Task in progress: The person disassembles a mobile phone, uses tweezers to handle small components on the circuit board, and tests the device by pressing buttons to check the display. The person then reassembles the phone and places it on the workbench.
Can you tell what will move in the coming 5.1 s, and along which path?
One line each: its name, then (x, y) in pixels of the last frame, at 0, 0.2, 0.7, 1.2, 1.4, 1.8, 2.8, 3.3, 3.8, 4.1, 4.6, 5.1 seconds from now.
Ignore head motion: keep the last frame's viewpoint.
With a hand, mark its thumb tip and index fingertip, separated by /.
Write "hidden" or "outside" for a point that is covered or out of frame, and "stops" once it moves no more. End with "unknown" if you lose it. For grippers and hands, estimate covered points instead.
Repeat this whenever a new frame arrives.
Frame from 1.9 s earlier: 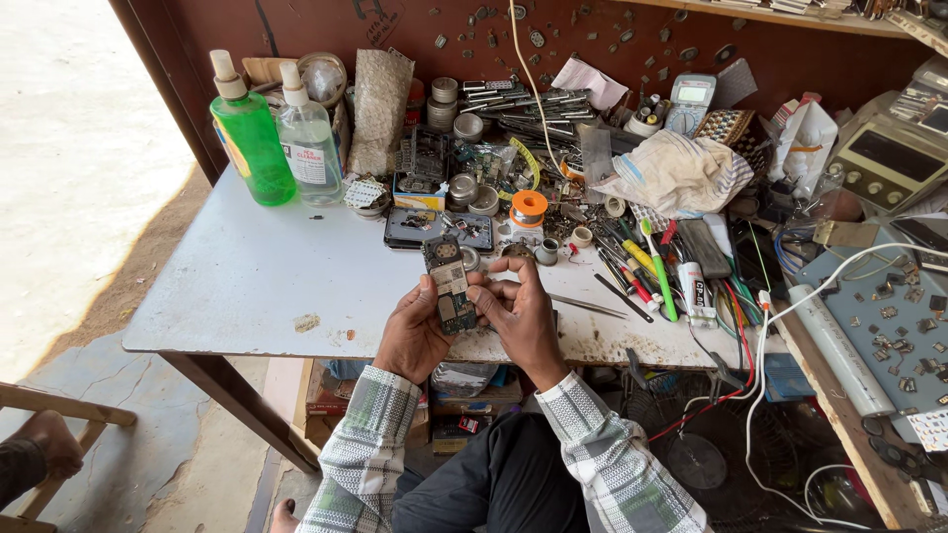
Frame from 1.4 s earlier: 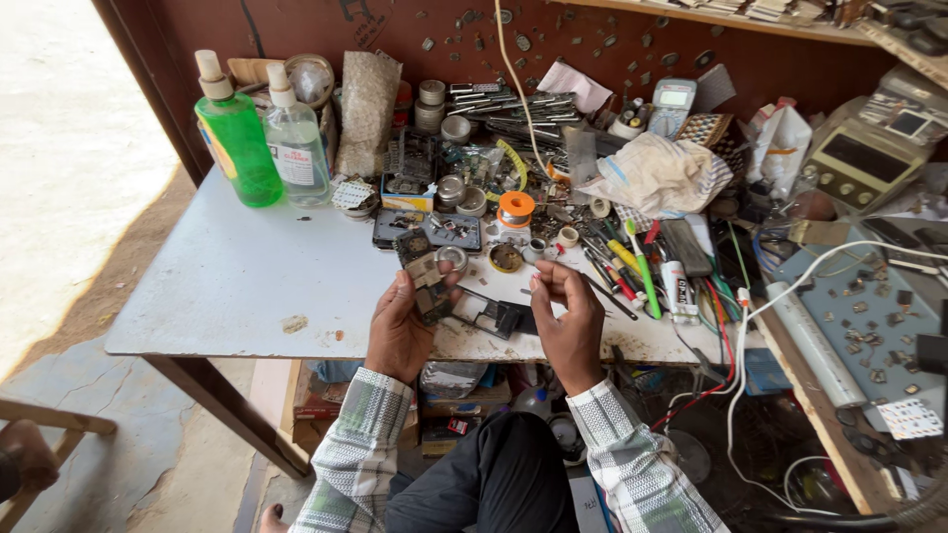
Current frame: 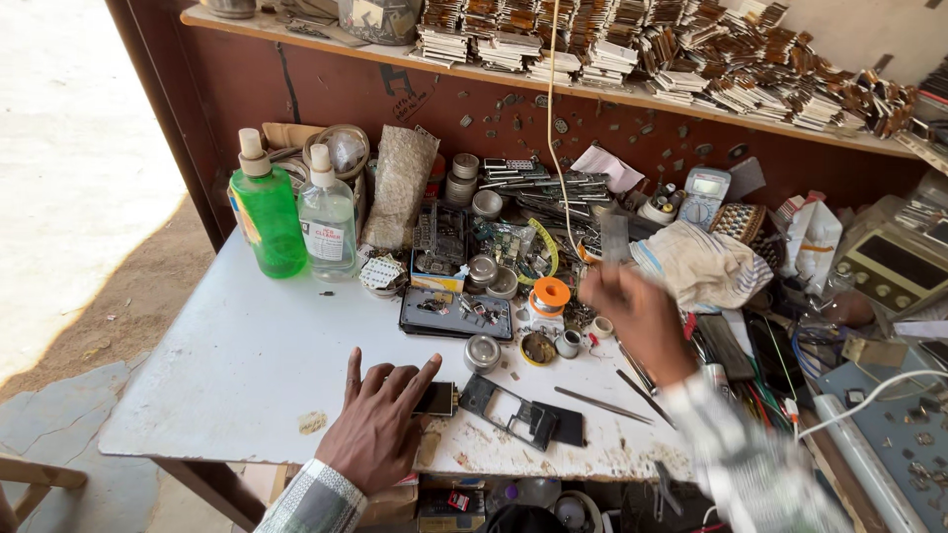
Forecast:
tiny metal phone component: (514, 376) (514, 376) (514, 376) (514, 376) (514, 376) (514, 376) (514, 376) (514, 376) hidden hidden hidden (558, 349)
right hand: (588, 291)/(588, 287) (551, 205)/(553, 201) (519, 204)/(513, 206) (509, 217)/(504, 215) (516, 221)/(512, 217) (510, 215)/(510, 215) (534, 243)/(537, 237) (530, 367)/(533, 362) (524, 382)/(531, 386) (530, 383)/(531, 381) (531, 367)/(538, 370) (577, 349)/(571, 346)

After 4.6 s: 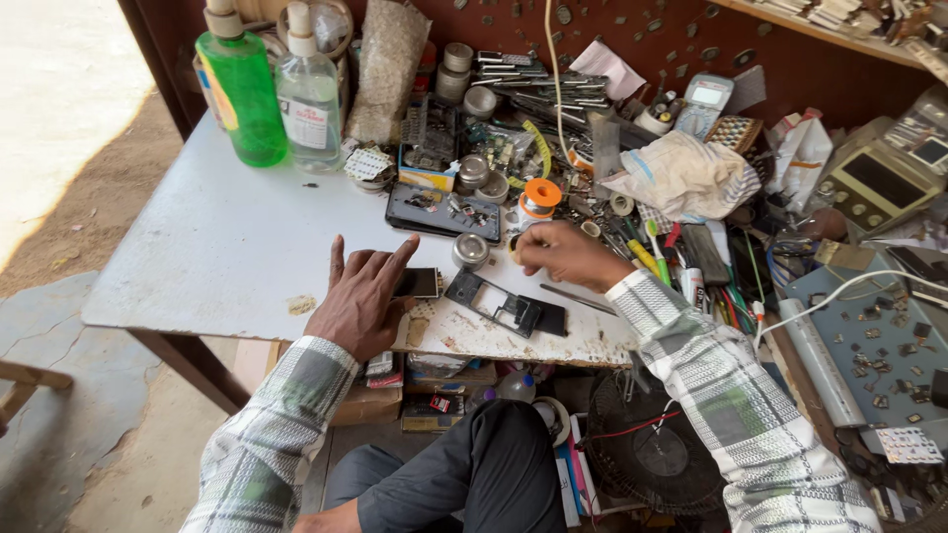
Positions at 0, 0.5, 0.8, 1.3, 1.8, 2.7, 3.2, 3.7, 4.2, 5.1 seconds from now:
tiny metal phone component: hidden (542, 243) (546, 244) (572, 239) (567, 242) hidden hidden hidden hidden hidden
right hand: (516, 258)/(521, 263) (561, 240)/(556, 238) (566, 238)/(558, 236) (583, 243)/(569, 232) (579, 246)/(564, 234) (701, 171)/(691, 169) (772, 176)/(770, 169) (735, 166)/(746, 164) (716, 162)/(725, 163) (710, 164)/(719, 154)

